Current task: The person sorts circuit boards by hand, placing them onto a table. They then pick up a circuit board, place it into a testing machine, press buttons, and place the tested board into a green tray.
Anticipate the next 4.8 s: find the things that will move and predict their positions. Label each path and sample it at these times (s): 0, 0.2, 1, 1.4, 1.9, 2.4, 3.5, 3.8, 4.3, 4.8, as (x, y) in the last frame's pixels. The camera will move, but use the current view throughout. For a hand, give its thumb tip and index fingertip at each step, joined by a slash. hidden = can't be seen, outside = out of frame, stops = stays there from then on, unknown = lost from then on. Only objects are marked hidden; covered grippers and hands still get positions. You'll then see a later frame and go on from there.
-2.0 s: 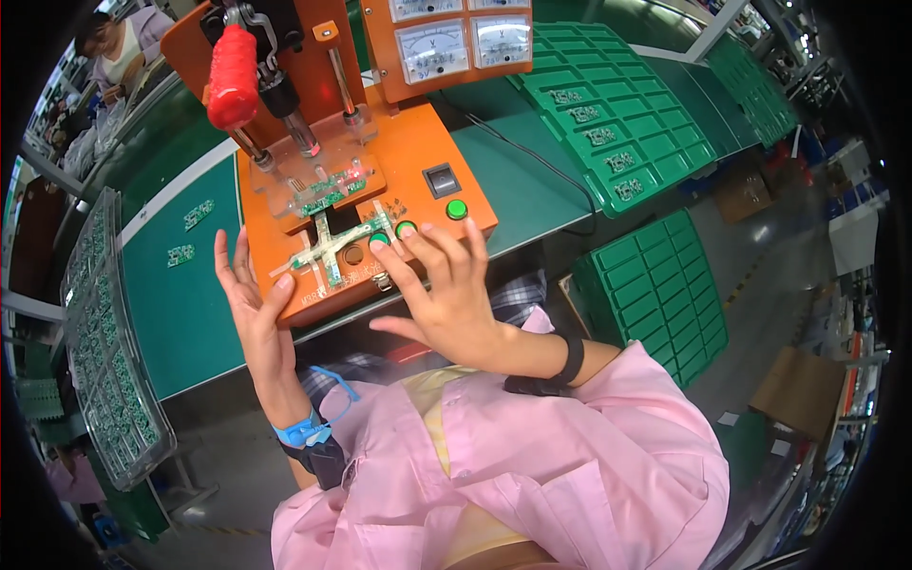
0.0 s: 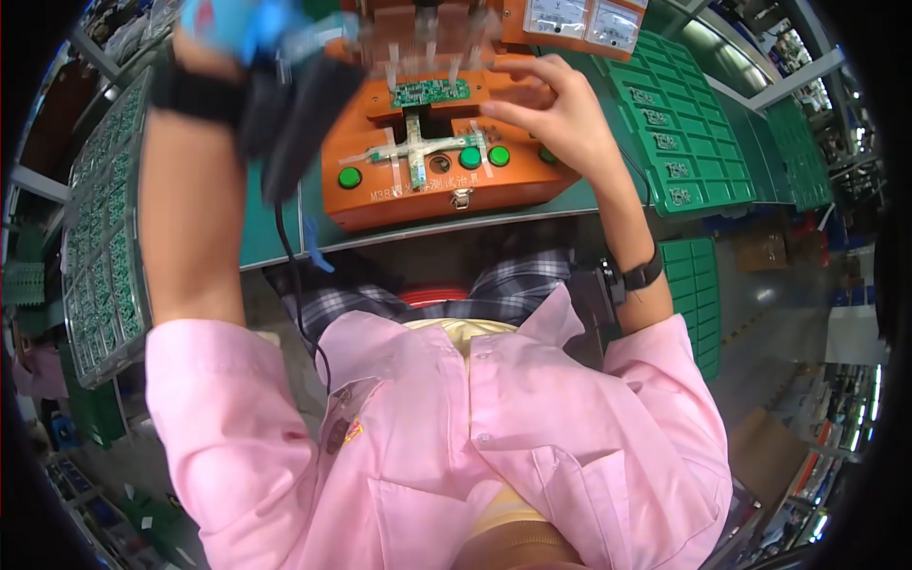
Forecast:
green circuit board: (430, 93) (448, 92) (655, 85) (644, 84) stops
green circuit board: hidden hidden (233, 110) (419, 97) (448, 89) stops
right hand: (494, 107)/(505, 73) (453, 108)/(461, 71) (648, 94)/(646, 75) (659, 93)/(659, 65) (603, 171)/(612, 139) (579, 131)/(575, 108) (568, 111)/(566, 88) (543, 125)/(552, 77) (449, 229)/(470, 161) (510, 158)/(533, 123)

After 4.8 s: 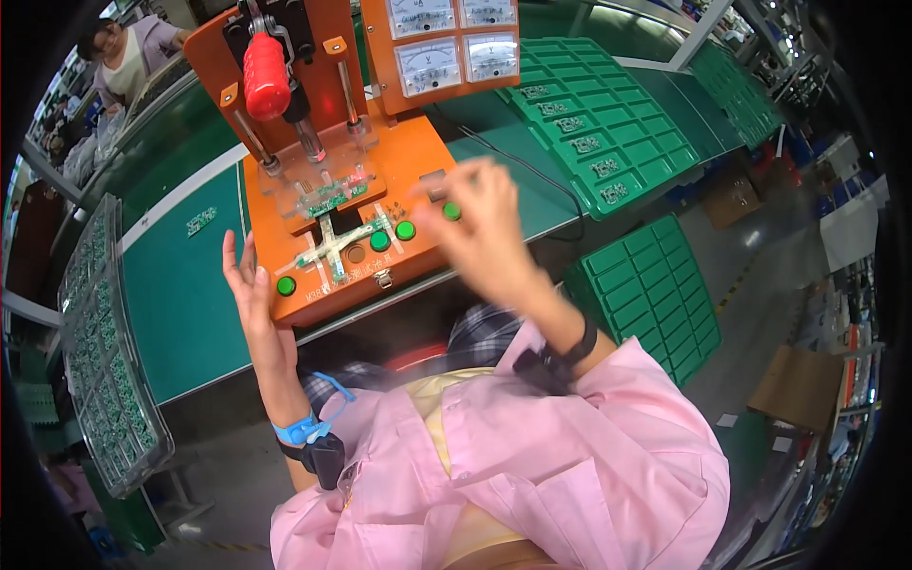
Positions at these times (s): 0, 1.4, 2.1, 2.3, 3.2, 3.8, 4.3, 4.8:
green circuit board: (333, 195) (333, 195) (335, 187) (331, 180) (665, 176) (654, 171) stops
green circuit board: (201, 221) hidden (191, 203) (193, 206) (301, 183) (338, 189) stops
left hand: (270, 265)/(234, 230) outside (182, 227)/(181, 212) (179, 238)/(180, 219) (267, 212)/(268, 189) (237, 196)/(235, 171) unknown
right hand: (417, 225)/(429, 184) (403, 154)/(397, 122) (334, 207)/(343, 159) (334, 198)/(344, 156) (675, 176)/(668, 159) (521, 202)/(524, 160) (461, 158)/(456, 135) (420, 249)/(416, 184)

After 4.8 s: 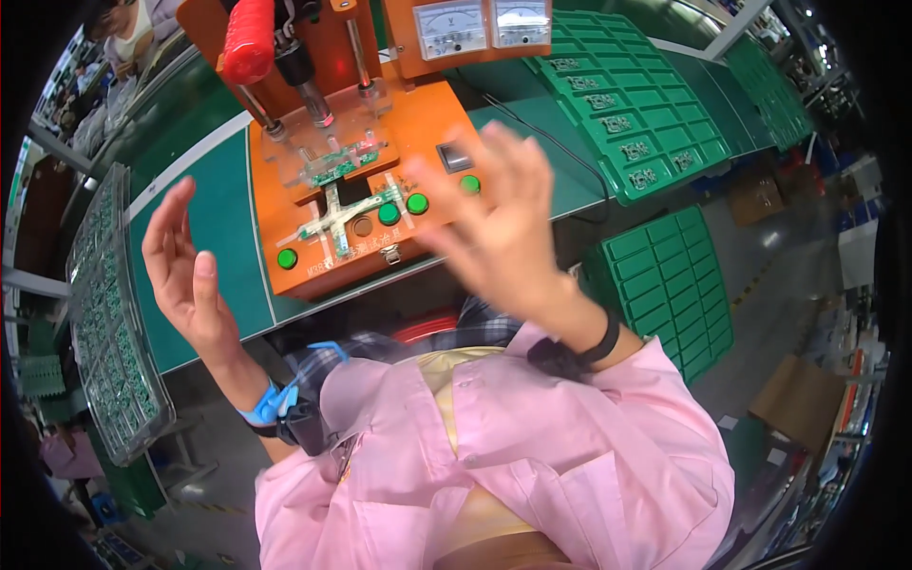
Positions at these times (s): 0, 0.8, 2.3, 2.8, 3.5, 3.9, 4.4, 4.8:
green circuit board: (343, 160) (343, 160) (331, 162) (509, 126) hidden hidden hidden hidden
left hand: (207, 258)/(167, 199) (283, 232)/(228, 189) unknown
right hand: (431, 225)/(429, 156) (423, 227)/(424, 177) (358, 164)/(353, 122) (507, 133)/(492, 105) (672, 120)/(669, 102) (644, 126)/(644, 111) (645, 135)/(646, 122) (644, 133)/(645, 121)

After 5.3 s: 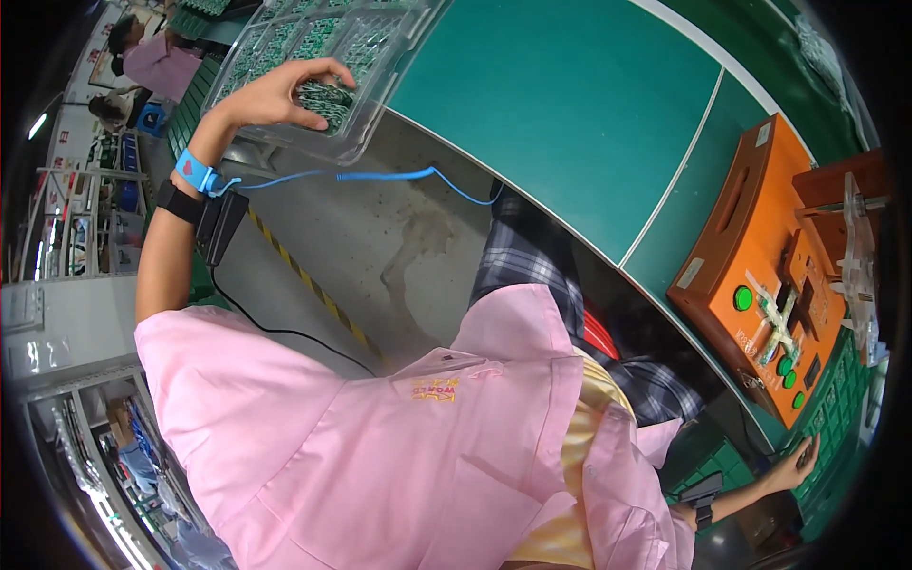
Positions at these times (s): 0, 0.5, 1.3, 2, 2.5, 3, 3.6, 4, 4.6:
green circuit board: hidden hidden (657, 47) (817, 294) (814, 306) stops
green circuit board: hidden hidden (619, 56) (660, 79) stops
left hand: (320, 128)/(355, 77) (382, 62)/(385, 21) (640, 39)/(632, 39) (781, 260)/(799, 250) (800, 214)/(803, 199) unknown
right hand: (811, 441)/(818, 436) (810, 436)/(814, 437) (795, 476)/(804, 474) (797, 447)/(810, 446) (788, 443)/(803, 440) (823, 364)/(832, 335) (716, 374)/(779, 362) (696, 352)/(765, 346) (814, 346)/(819, 343)

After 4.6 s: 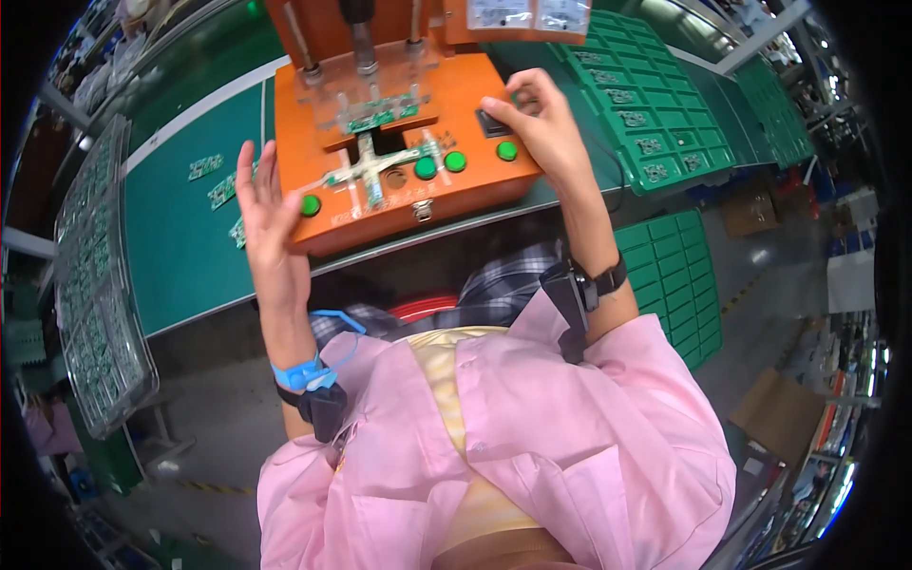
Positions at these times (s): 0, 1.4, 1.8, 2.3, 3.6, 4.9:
green circuit board: (380, 113) (384, 106) (363, 115) (384, 105) (675, 127) (675, 127)
green circuit board: (239, 231) (262, 212) (249, 225) (219, 212) (376, 113) (375, 116)
left hand: (292, 194)/(248, 148) (232, 207)/(225, 188) (237, 252)/(236, 227) (212, 239)/(207, 215) (346, 146)/(344, 124) unknown
right hand: (481, 109)/(490, 100) (376, 118)/(381, 85) (367, 128)/(376, 94) (391, 135)/(393, 98) (635, 190)/(645, 181) (529, 120)/(550, 83)

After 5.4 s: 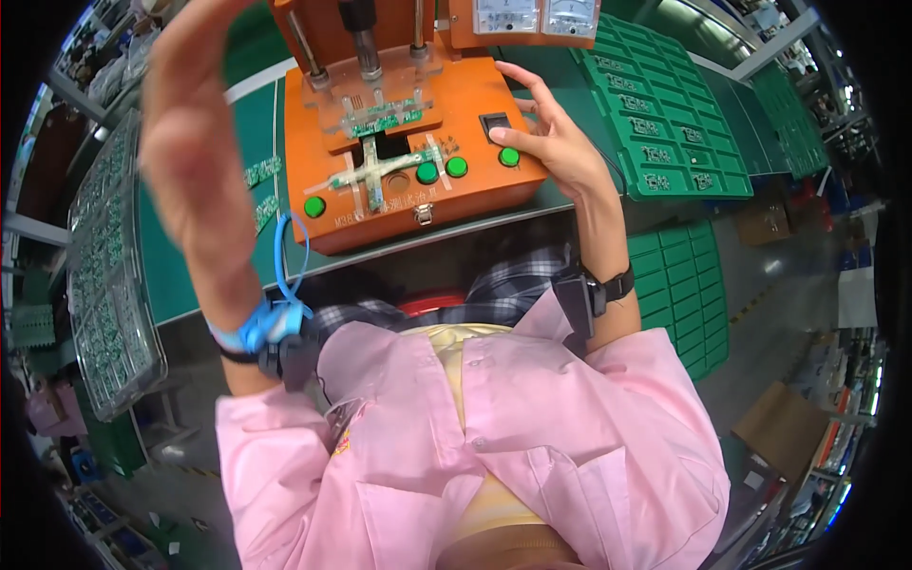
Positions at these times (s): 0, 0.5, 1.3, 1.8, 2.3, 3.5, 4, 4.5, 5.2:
green circuit board: (385, 117) (385, 117) (385, 117) (385, 117) (381, 113) (680, 115) stops
green circuit board: (265, 214) (265, 214) (265, 214) (265, 214) (265, 214) (271, 130) (396, 113) stops
left hand: (172, 154)/outside (303, 183)/(290, 146) (321, 188)/(277, 138) (329, 187)/(276, 130) outside (250, 162)/(251, 138) (359, 143)/(363, 114) outside (196, 209)/(193, 143)
right hand: (490, 129)/(500, 73) (416, 241)/(428, 180) (495, 113)/(506, 68) (436, 243)/(388, 198) (406, 112)/(408, 81) (702, 114)/(699, 83) (581, 193)/(592, 152) (523, 133)/(527, 95) (437, 238)/(442, 172)

